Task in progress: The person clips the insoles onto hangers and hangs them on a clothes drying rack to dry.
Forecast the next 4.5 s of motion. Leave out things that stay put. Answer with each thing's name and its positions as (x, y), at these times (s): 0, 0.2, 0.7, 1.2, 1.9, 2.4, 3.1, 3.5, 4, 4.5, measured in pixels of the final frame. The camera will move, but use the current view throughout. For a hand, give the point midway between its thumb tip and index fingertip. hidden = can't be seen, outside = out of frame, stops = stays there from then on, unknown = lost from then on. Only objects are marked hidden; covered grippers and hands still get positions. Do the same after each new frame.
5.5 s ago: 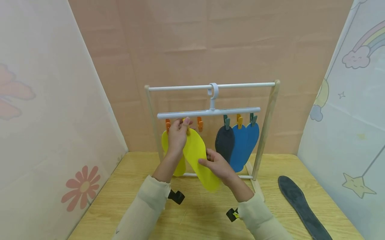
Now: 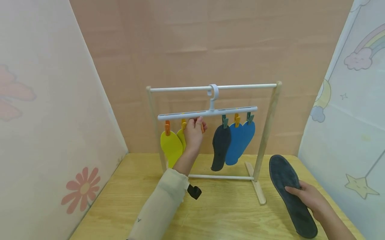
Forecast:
dark gray insole: (292, 196) (290, 194) (280, 190) (267, 186) (252, 180) (240, 175) (229, 170) (223, 168) (219, 165) hidden
right hand: (292, 187) (289, 185) (280, 181) (265, 177) (251, 171) (239, 169) (228, 165) (222, 162) (217, 160) unknown

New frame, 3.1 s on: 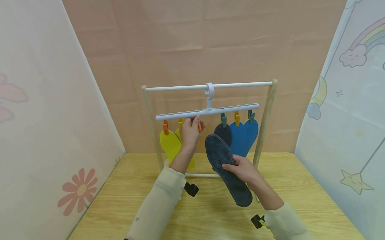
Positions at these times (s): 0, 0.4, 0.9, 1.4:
dark gray insole: (227, 170) (222, 168) (217, 165) hidden
right hand: (226, 165) (220, 162) (215, 160) unknown

